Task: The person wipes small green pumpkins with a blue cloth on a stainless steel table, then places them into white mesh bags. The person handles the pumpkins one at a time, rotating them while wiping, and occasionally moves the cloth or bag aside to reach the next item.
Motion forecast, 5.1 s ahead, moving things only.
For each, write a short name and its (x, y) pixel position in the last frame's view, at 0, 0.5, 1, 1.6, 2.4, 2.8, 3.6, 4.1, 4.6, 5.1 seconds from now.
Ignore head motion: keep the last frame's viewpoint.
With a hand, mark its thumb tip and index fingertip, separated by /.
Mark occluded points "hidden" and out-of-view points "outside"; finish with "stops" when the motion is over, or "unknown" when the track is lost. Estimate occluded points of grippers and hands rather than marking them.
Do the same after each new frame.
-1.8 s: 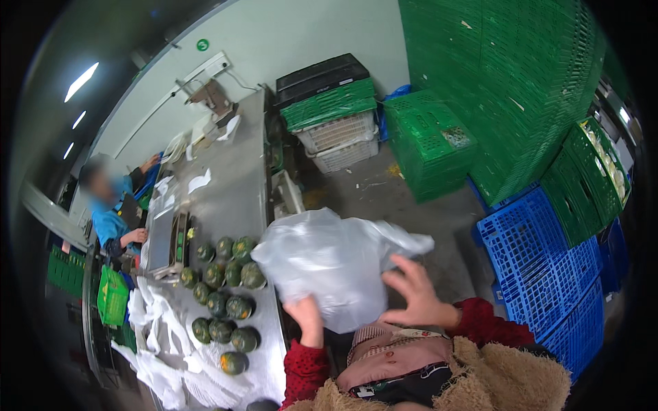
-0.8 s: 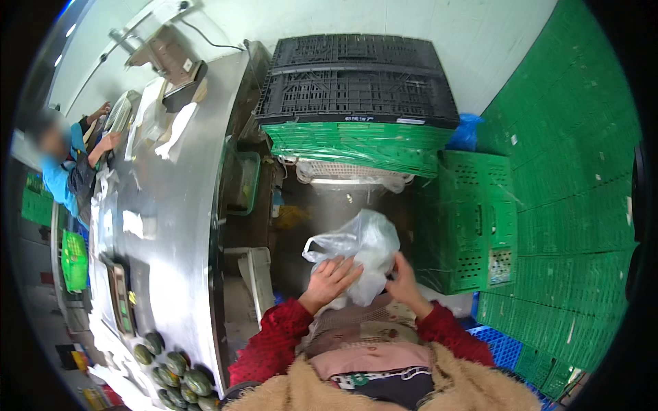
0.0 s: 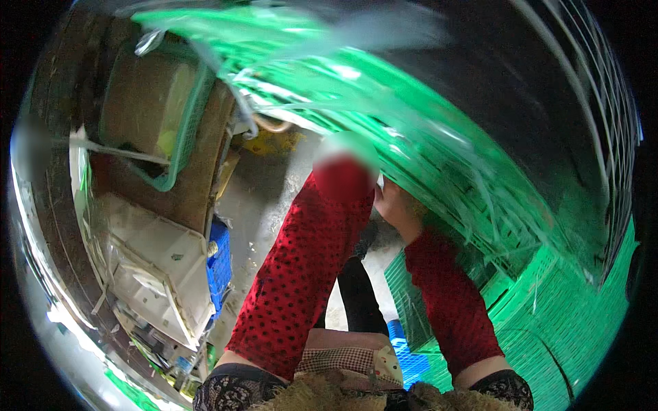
translucent plastic bag: (344, 149) (355, 151) (351, 161) (362, 160) hidden hidden hidden hidden hidden hidden
white foam mesh sleeves: (173, 410) (173, 410) (173, 410) (173, 410) (173, 410) (173, 410) (173, 410) (173, 410) (165, 396) (133, 396)
green pumpkin with orange spot: hidden hidden hidden hidden hidden hidden (161, 405) (161, 405) (161, 405) outside
left hand: (367, 158)/(369, 144) (380, 185)/(373, 160) (360, 175)/(336, 150) (351, 199)/(345, 183) (329, 358)/(322, 347) (291, 376)/(288, 367) outside outside outside (189, 406)/(182, 408)
right hand: (375, 186)/(384, 158) (384, 151)/(391, 125) (387, 143)/(394, 124) (365, 161)/(375, 148) (206, 112)/(214, 104) (295, 245)/(303, 248) outside outside (165, 403)/(164, 402) outside

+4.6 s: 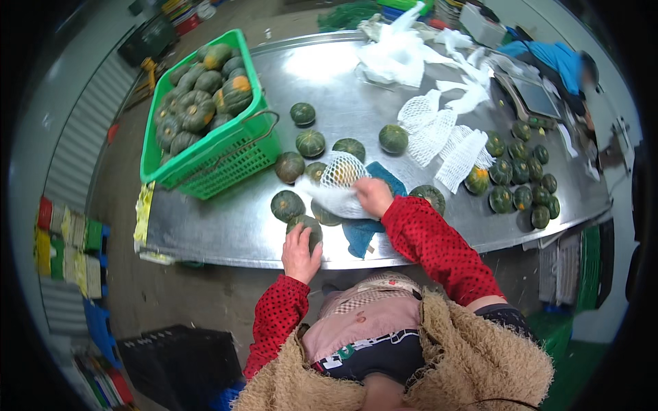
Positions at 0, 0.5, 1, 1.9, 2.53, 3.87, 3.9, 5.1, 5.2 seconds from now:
white foam mesh sleeves: (337, 190) (367, 107) (380, 109) stops
blue cloth: (370, 216) (370, 216) (370, 216) (381, 217) (378, 231) (414, 189) (412, 184) (395, 187) (397, 188)
large green pumpkin with orange patch: (427, 200) (427, 200) (427, 200) (427, 200) (427, 200) (392, 197) (390, 194) (382, 203) (379, 203)
green pumpkin with orange spot: (344, 173) (381, 149) (378, 154) stops
grey-green pumpkin: (371, 196) (371, 196) (370, 197) (339, 187) stops
left hand: (319, 248)/(309, 230) (319, 244)/(305, 227) (331, 243)/(313, 223) (354, 210)/(339, 190) (375, 223)/(367, 219) (405, 200)/(391, 183) (402, 202)/(386, 180) (390, 212)/(381, 171) (387, 208)/(375, 172)
right hand: (358, 193)/(354, 189) (403, 78)/(400, 74) (367, 198)/(374, 184) (388, 193)/(384, 196) (376, 232)/(374, 224) (415, 191)/(420, 176) (408, 190)/(415, 171) (395, 174)/(376, 179) (400, 176)/(377, 179)

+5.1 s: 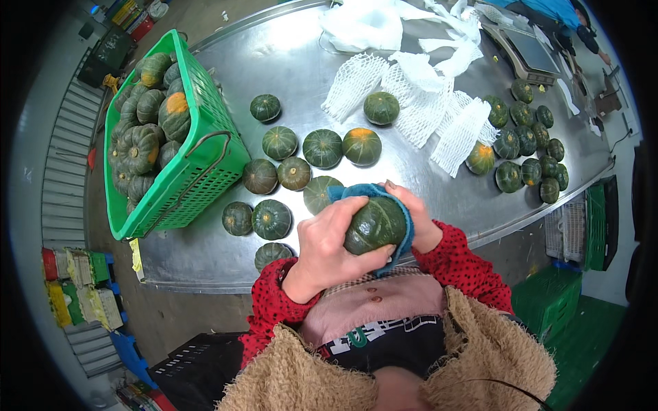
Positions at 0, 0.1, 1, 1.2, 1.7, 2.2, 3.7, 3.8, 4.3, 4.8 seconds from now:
blue cloth: (389, 203) (391, 205) (378, 199) (359, 199) (388, 165) (379, 179) (365, 204) (368, 208) (364, 201) (375, 183)
large green pumpkin with orange patch: (374, 226) (372, 225) (367, 233) (353, 243) (371, 210) (352, 223) (347, 228) (351, 230) (350, 227) (349, 218)
left hand: (386, 244)/(368, 198) (382, 238)/(361, 198) (380, 254)/(349, 207) (373, 257)/(339, 212) (345, 241)/(324, 175) (337, 245)/(325, 170) (334, 218)/(337, 185) (340, 219)/(338, 188) (347, 221)/(334, 189) (326, 212)/(330, 182)
right hand: (387, 183)/(364, 193) (393, 184)/(365, 192) (377, 210)/(365, 185) (365, 245)/(353, 200) (423, 184)/(380, 167) (386, 175)/(365, 166) (372, 230)/(362, 195) (372, 230)/(364, 198) (369, 214)/(365, 190) (380, 201)/(367, 173)

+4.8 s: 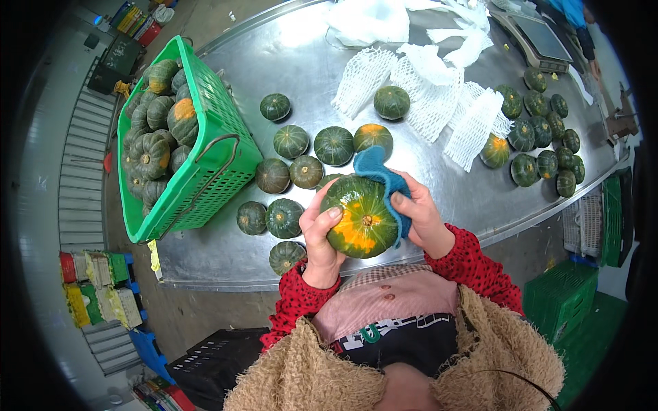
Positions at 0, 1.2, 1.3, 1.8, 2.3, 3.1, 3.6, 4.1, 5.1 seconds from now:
blue cloth: (385, 180) (468, 189) (442, 216) (469, 179) (433, 187) (413, 201) (361, 198) (400, 201) (460, 137)
large green pumpkin with orange patch: (360, 216) (487, 12) (492, 3) stops
yellow-green pumpkin: (391, 103) (391, 103) (393, 106) (418, 124) (394, 190) (374, 219) (317, 232) (214, 259) (211, 269)
left hand: (335, 211)/(340, 180) (395, 126)/(378, 104) (404, 120)/(386, 95) (419, 154)/(403, 95) (408, 223)/(371, 165) (397, 238)/(343, 201) (341, 245)/(295, 226) (232, 260)/(209, 255) (250, 225)/(229, 219)
right hand: (390, 199)/(377, 170) (432, 194)/(443, 163) (420, 211)/(420, 182) (443, 174)/(447, 166) (401, 185)/(390, 162) (379, 207)/(375, 175) (340, 214)/(326, 184) (379, 192)/(373, 167) (461, 130)/(459, 110)

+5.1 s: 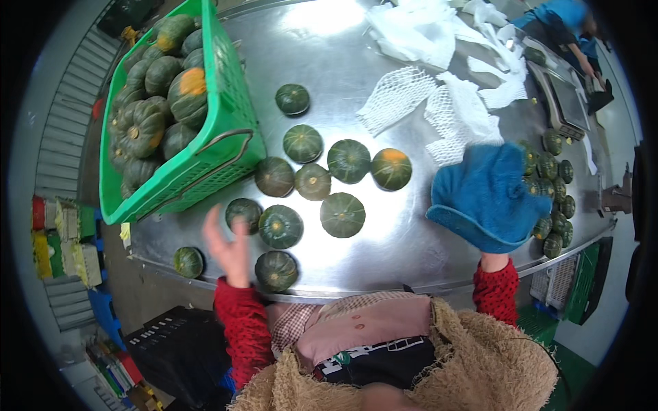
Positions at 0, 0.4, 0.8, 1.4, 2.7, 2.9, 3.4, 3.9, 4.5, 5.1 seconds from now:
blue cloth: (487, 197) (466, 219) (392, 209) (399, 213) (389, 227) (392, 224) (406, 221) (405, 221) (405, 218) (401, 210)
green pumpkin with orange spot: (391, 169) (395, 170) (360, 216) (346, 216) (346, 221) (349, 221) (369, 212) (368, 211) (365, 214) (363, 226)
left hand: (240, 226)/(217, 216) (403, 189)/(394, 152) (367, 208)/(371, 187) (302, 203)/(339, 187) (326, 220)/(316, 186) (349, 239)/(322, 185) (359, 233)/(340, 185) (361, 227)/(342, 185) (362, 233)/(337, 184) (373, 259)/(339, 191)
right hand: (492, 192)/(493, 169) (480, 203)/(479, 177) (389, 212)/(379, 186) (377, 207)/(372, 180) (347, 254)/(365, 177) (354, 255)/(369, 178) (363, 247)/(390, 168) (363, 240)/(383, 175) (361, 247)/(385, 169) (395, 200)/(387, 184)

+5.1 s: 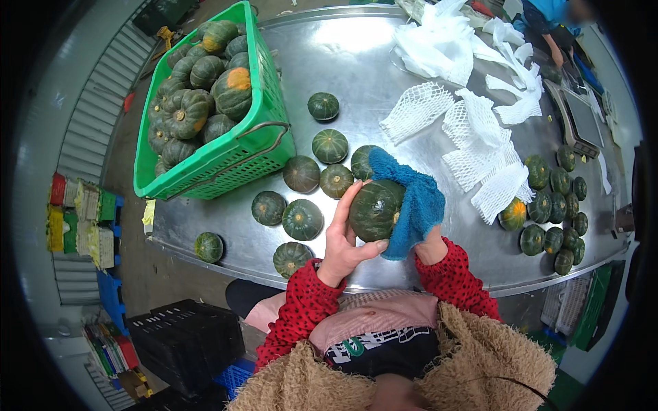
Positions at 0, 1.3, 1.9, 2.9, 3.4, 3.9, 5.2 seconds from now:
blue cloth: (414, 206) (372, 211) (337, 222) (506, 209) (458, 222) (404, 185) (423, 196)
green pumpkin with orange spot: (377, 211) (329, 212) (287, 231) (194, 233) (196, 227) stops
dark green striped pumpkin: (366, 162) (366, 162) (366, 162) (366, 162) (373, 164) (401, 212) (371, 202)
left hand: (386, 244)/(359, 182) (283, 185)/(330, 175) (240, 204)/(297, 192) (201, 218)/(192, 211) (381, 186)/(376, 152) (409, 226)/(400, 173) (333, 188)/(380, 181)
right hand: (409, 196)/(402, 181) (353, 214)/(353, 171) (313, 242)/(315, 197) (476, 184)/(472, 169) (442, 215)/(452, 191) (407, 188)/(396, 174) (442, 181)/(406, 173)

